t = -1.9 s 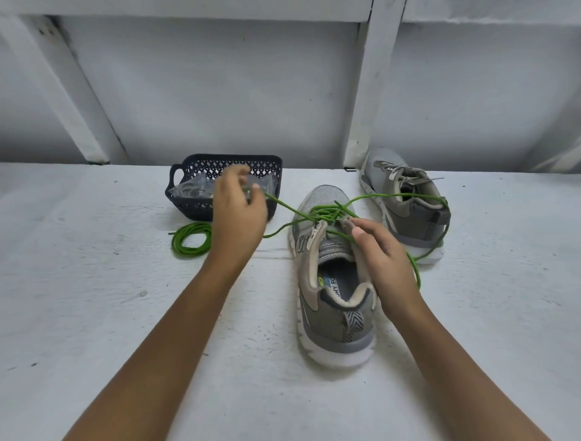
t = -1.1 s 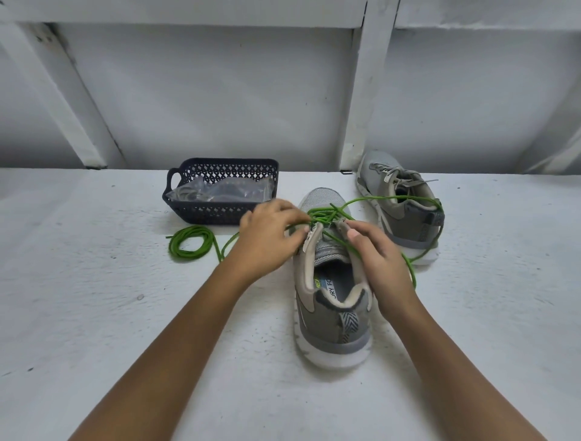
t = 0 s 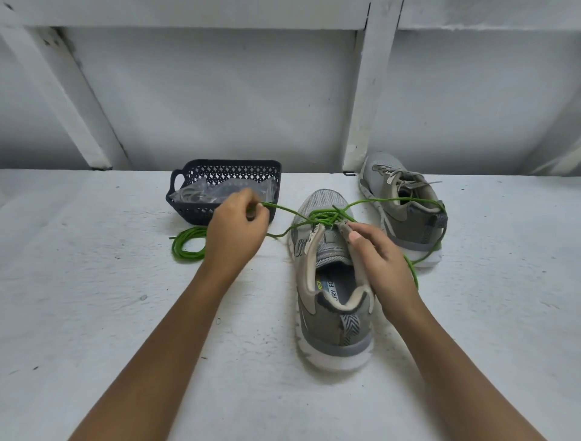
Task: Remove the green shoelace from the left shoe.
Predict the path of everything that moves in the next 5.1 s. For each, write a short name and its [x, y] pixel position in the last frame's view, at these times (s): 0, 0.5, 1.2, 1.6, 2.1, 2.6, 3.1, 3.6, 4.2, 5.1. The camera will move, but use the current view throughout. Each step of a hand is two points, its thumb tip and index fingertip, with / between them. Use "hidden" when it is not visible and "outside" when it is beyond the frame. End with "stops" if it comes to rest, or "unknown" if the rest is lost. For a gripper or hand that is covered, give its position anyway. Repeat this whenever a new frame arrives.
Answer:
left hand: [259, 205]/[259, 212] [269, 216]/[265, 234] [305, 216]/[308, 220] [336, 259]/[326, 250] [323, 256]/[318, 235] [330, 257]/[308, 219] [321, 259]/[317, 233] [319, 257]/[319, 233] [319, 255]/[317, 235] [324, 256]/[320, 235]
right hand: [350, 233]/[343, 222] [352, 228]/[357, 239] [348, 217]/[364, 238] [353, 224]/[363, 240] [374, 212]/[386, 232] [357, 220]/[351, 229] [345, 218]/[342, 227] [341, 201]/[344, 215] [339, 210]/[344, 221] [378, 168]/[372, 182]

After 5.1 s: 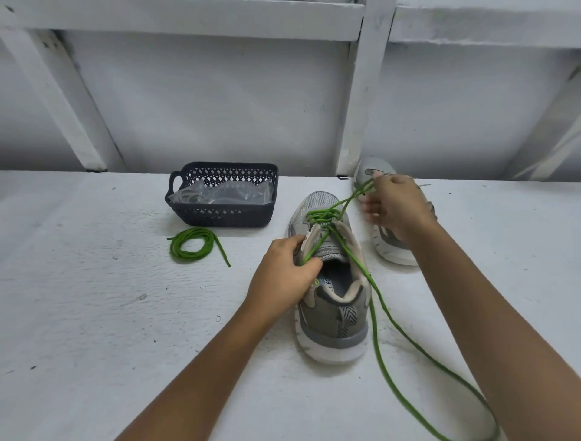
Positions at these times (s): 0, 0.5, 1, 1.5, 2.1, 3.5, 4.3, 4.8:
left hand: [322, 254]/[318, 234] [316, 256]/[315, 233] [316, 256]/[315, 235] [320, 257]/[314, 231] [319, 257]/[313, 232] [313, 198]/[316, 195] [298, 184]/[302, 187] [303, 206]/[303, 211]
right hand: [371, 170]/[366, 184] [377, 164]/[369, 184] [383, 162]/[375, 182] [394, 163]/[383, 182] [366, 183]/[361, 197] [340, 237]/[334, 228] stops

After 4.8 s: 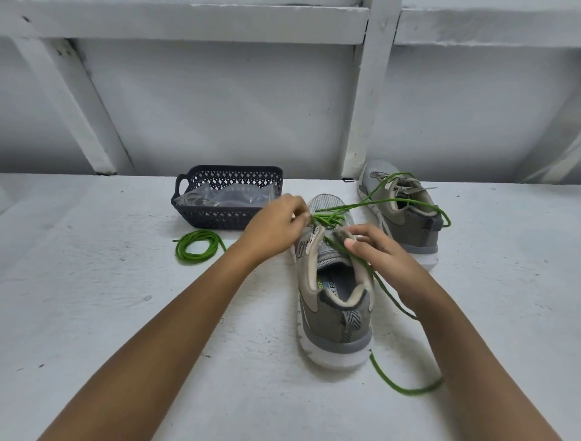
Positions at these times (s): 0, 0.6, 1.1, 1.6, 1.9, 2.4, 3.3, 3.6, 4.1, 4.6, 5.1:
left hand: [307, 208]/[307, 214] [310, 224]/[311, 225] [302, 208]/[308, 193] [253, 182]/[255, 174] [312, 226]/[314, 224] [292, 212]/[293, 199] [230, 197]/[242, 203] [272, 208]/[272, 228] [328, 257]/[326, 233] [318, 258]/[325, 240] [320, 257]/[327, 235]
right hand: [345, 241]/[338, 232] [345, 241]/[339, 231] [347, 241]/[340, 230] [345, 242]/[338, 232] [344, 242]/[338, 231] [345, 240]/[338, 230] [345, 240]/[339, 230] [355, 221]/[346, 226] [343, 218]/[342, 219] [341, 213]/[345, 222] [356, 196]/[358, 199]

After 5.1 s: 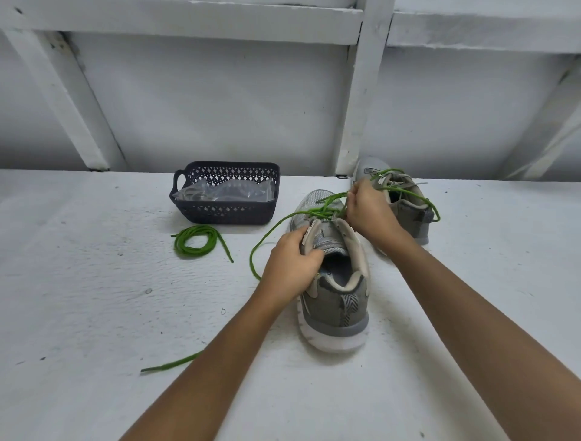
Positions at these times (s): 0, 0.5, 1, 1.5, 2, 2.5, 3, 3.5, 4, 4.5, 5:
green shoelace: [331, 208] [333, 206] [334, 205] [337, 203] [334, 205] [349, 198] [352, 194] [351, 199] [361, 193] [367, 188] [365, 194]
right hand: [351, 191]/[353, 193] [352, 196]/[347, 200] [339, 209]/[340, 221] [337, 207]/[337, 214] [339, 195]/[341, 211] [374, 165]/[367, 180] [342, 201]/[342, 212] [366, 172]/[363, 185] [385, 170]/[377, 176] [356, 192]/[352, 203] [342, 206]/[340, 226]

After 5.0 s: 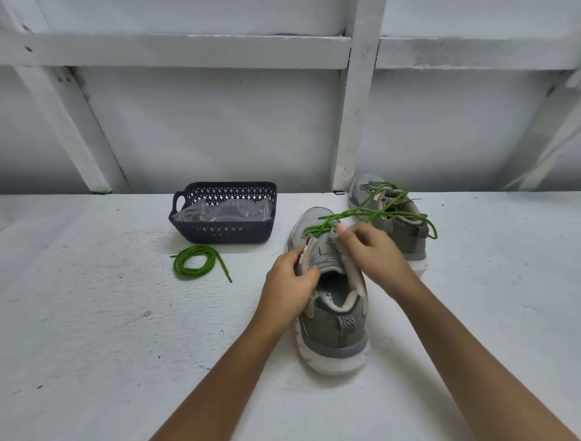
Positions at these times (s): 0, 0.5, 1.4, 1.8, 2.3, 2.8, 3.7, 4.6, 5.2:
green shoelace: [360, 212] [354, 213] [352, 212] [348, 214] [336, 219] [332, 222] [324, 227] [320, 226] [318, 227]
left hand: [317, 261]/[317, 242] [302, 235]/[304, 229] [313, 201]/[320, 201] [315, 231]/[309, 232] [295, 188]/[289, 191] [298, 210]/[298, 219] [298, 229]/[305, 239] [296, 243]/[289, 250] [307, 230]/[304, 240]
right hand: [338, 224]/[337, 243] [339, 255]/[337, 237] [345, 255]/[336, 240] [341, 255]/[335, 240] stops

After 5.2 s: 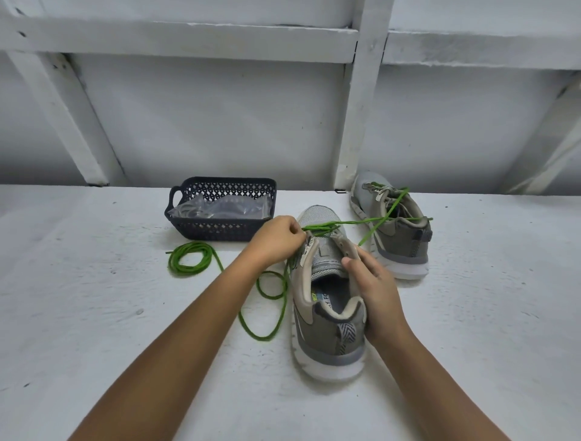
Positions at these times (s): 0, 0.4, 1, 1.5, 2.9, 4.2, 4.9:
green shoelace: [318, 227] [309, 229] [317, 227] [328, 229] [324, 229] [326, 216] [325, 224]
left hand: [306, 230]/[303, 240] [264, 218]/[267, 224] [294, 234]/[298, 217] [318, 226]/[318, 231] [310, 258]/[310, 231] stops
right hand: [342, 262]/[336, 243] [339, 259]/[337, 244] [342, 224]/[340, 211] [359, 222]/[346, 233] [334, 199]/[340, 222] [343, 200]/[340, 206] [332, 224]/[353, 196]

